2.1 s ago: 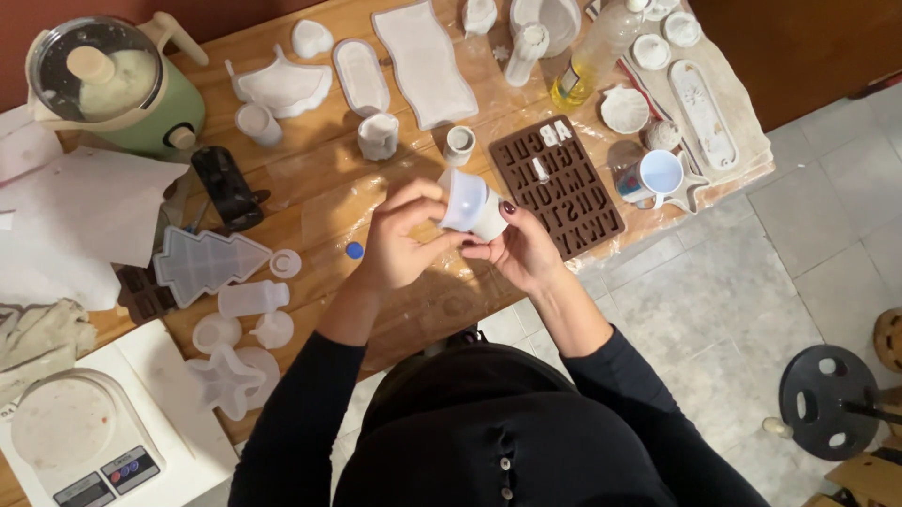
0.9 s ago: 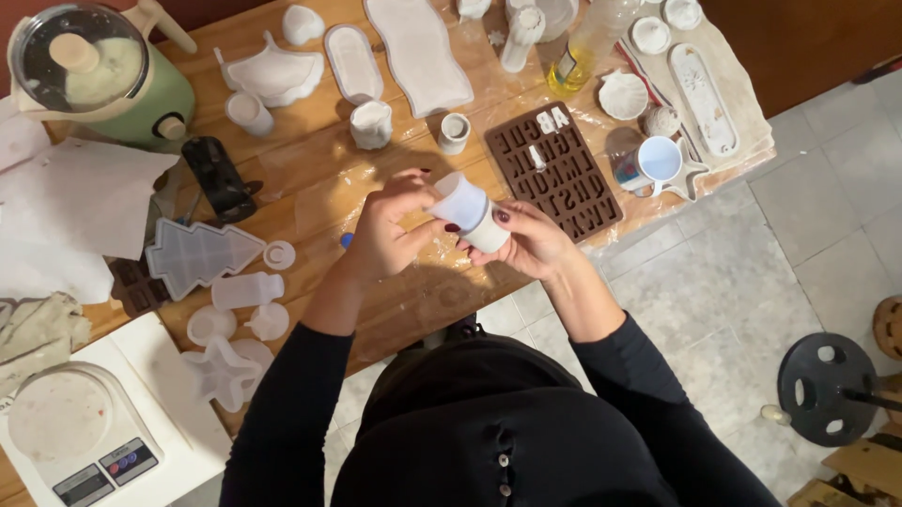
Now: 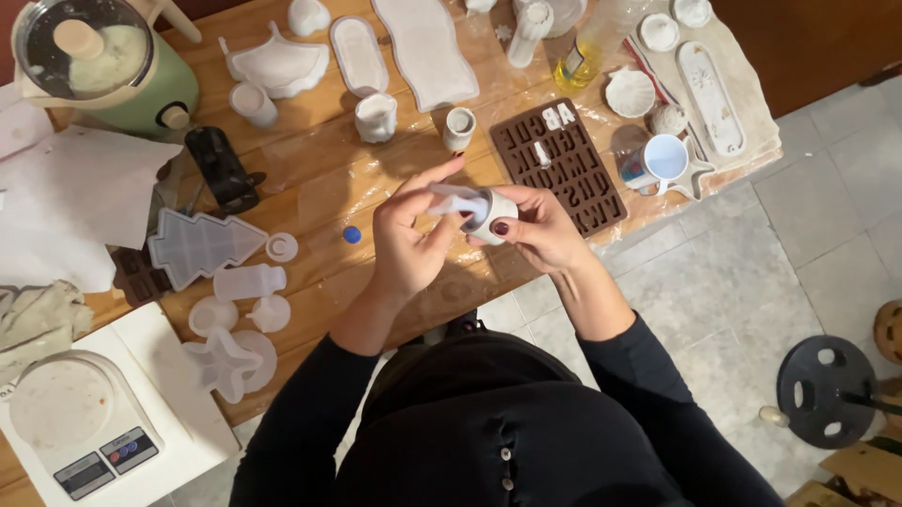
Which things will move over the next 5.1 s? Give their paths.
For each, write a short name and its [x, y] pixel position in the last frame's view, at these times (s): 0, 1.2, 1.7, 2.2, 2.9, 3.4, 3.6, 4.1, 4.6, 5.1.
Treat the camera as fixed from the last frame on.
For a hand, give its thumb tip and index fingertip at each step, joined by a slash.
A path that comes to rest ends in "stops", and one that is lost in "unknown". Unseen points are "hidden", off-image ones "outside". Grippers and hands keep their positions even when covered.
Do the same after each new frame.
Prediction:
translucent cylindrical silicone mold: [458, 203] [340, 234] [359, 276] [383, 270] [429, 235] [422, 246] [427, 251] [327, 327] [306, 337] [286, 346]
small white plaster pot: [495, 217] [522, 223] [480, 148] [466, 160] stops
small white plaster pot: [248, 99] [248, 99] [248, 99] [248, 99] [248, 99] [248, 99] [248, 99] [248, 99] [248, 99] [343, 165]
left hand: [460, 212]/[467, 195] [341, 229]/[339, 205] [361, 275]/[358, 262] [377, 265]/[370, 252] [435, 242]/[431, 233] [392, 209]/[406, 212] [413, 216]/[423, 225] [338, 341]/[310, 313] [313, 304]/[277, 269] [278, 115]/[245, 83]
right hand: [502, 228]/[473, 203] [505, 265]/[509, 206] [470, 154]/[490, 134] [461, 174]/[486, 139] [444, 229]/[446, 230] [461, 230]/[452, 233] [442, 250]/[433, 242] [391, 284]/[389, 285] [406, 287]/[400, 283] [477, 283]/[470, 283]

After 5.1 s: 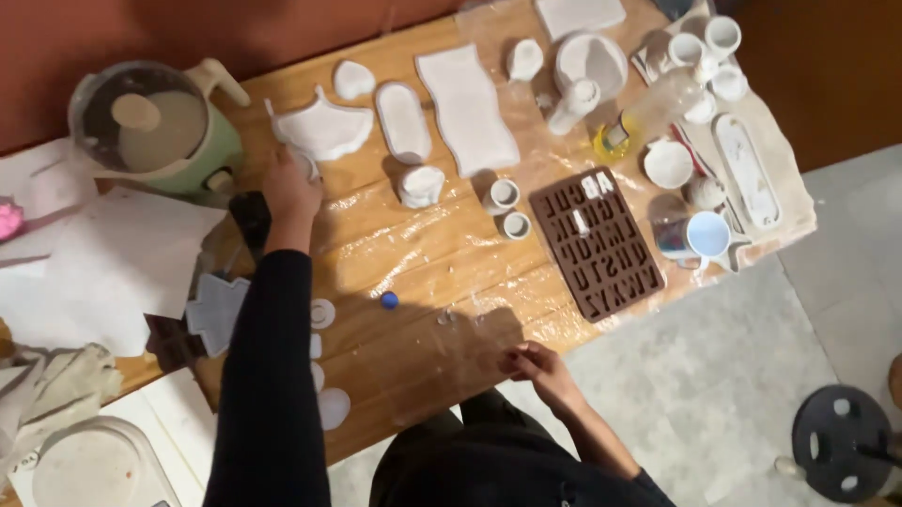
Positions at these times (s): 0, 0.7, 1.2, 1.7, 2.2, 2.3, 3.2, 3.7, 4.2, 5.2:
translucent cylindrical silicone mold: [306, 165] [513, 333] [512, 335] [502, 335] [500, 329] [497, 327] [501, 315] [506, 322] [499, 308] [501, 306]
small white plaster pot: [379, 230] [508, 322] [504, 320] [492, 320] [489, 313] [487, 312] [488, 307] [490, 310] [485, 295] [486, 298]
left hand: [318, 176]/[288, 144] [497, 358]/[484, 312] [496, 330]/[495, 317] [487, 324]/[486, 315] [485, 329]/[476, 310] [490, 334]/[481, 310] [476, 317]/[476, 310] [485, 317]/[478, 289] [488, 309]/[483, 290] [481, 307]/[479, 301]
right hand: [516, 358]/[508, 355] [513, 338]/[511, 309] [511, 346]/[515, 308] [517, 342]/[518, 311] [517, 335]/[519, 325] [516, 333]/[516, 323] [531, 317]/[531, 314] [532, 313]/[532, 311] [509, 317]/[514, 299] [527, 307]/[526, 308]

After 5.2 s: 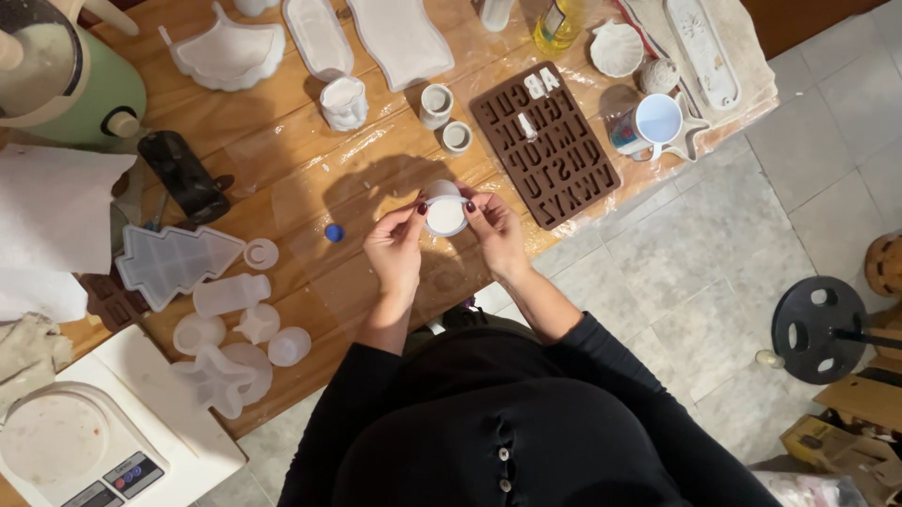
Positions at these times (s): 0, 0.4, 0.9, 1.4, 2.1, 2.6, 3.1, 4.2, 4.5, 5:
translucent cylindrical silicone mold: [443, 208] [442, 208] [439, 212] [437, 211] [429, 192] [433, 185] [416, 201] [424, 229] [424, 232] [409, 225]
small white plaster pot: [444, 214] [442, 214] [439, 216] [438, 220] [438, 180] [425, 196] [412, 214] hidden hidden [419, 251]
left hand: [421, 210]/[419, 205] [416, 208]/[417, 207] [411, 205]/[411, 210] [400, 198]/[401, 206] [402, 190]/[397, 187] [438, 205]/[410, 165] [433, 214]/[403, 182] [451, 254]/[451, 244] [453, 253]/[450, 249] [433, 244]/[432, 235]
right hand: [468, 205]/[467, 207] [467, 202]/[468, 204] [468, 202]/[466, 204] [467, 199]/[464, 198] [450, 176]/[445, 175] [461, 168]/[460, 168] [427, 203]/[426, 184] [434, 235]/[427, 222] [424, 220]/[424, 225] [430, 238]/[419, 218]

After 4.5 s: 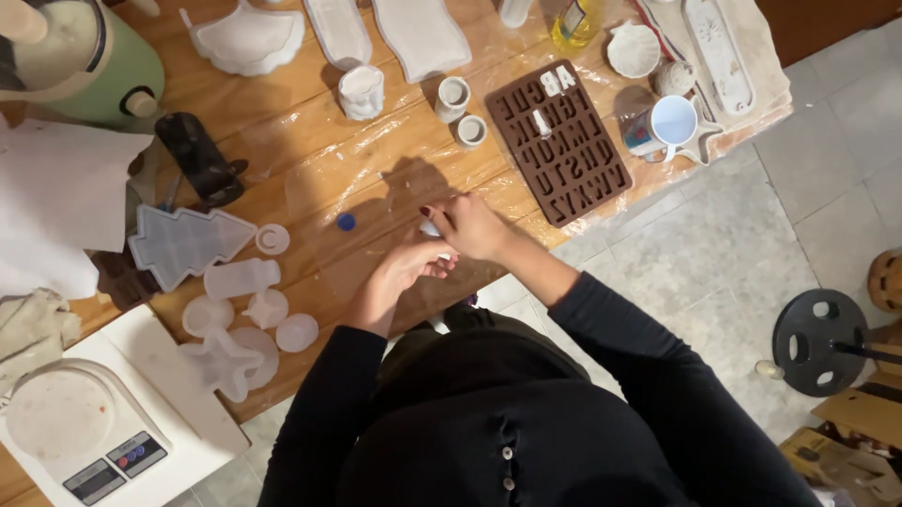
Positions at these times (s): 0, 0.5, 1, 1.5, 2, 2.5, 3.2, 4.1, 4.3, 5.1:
translucent cylindrical silicone mold: [430, 225] [415, 218] [415, 217] [431, 221] [442, 231] [433, 215] [432, 210] [439, 221] [446, 223] [464, 222]
small white plaster pot: hidden [424, 245] hidden hidden hidden hidden hidden [443, 242] [444, 248] [452, 245]
left hand: [458, 248]/[454, 244] [438, 238]/[437, 229] [440, 228]/[434, 211] [453, 242]/[437, 222] [449, 263]/[453, 241] [458, 249]/[457, 219] [448, 236]/[450, 217] [456, 253]/[458, 235] [459, 257]/[460, 244] [464, 267]/[457, 246]
right hand: [431, 212]/[431, 218] [436, 230]/[426, 210] [428, 233]/[424, 220] [441, 229]/[450, 219] [446, 226]/[448, 218] [444, 224]/[444, 212] [440, 216]/[437, 205] [445, 217]/[446, 216] [461, 210]/[457, 210] [470, 194]/[467, 208]

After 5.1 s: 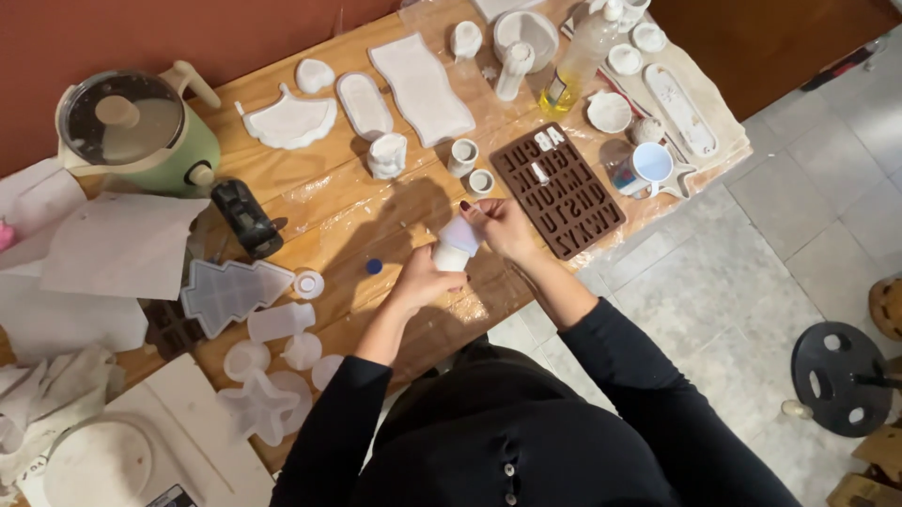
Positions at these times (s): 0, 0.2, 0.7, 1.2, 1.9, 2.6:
translucent cylindrical silicone mold: [459, 234] [457, 236] [452, 228] [461, 230] [464, 242] [472, 255]
right hand: [463, 208]/[461, 223] [456, 218]/[454, 224] [445, 251]/[456, 208] [442, 254]/[445, 219] [466, 263]/[470, 194] [474, 274]/[466, 256]

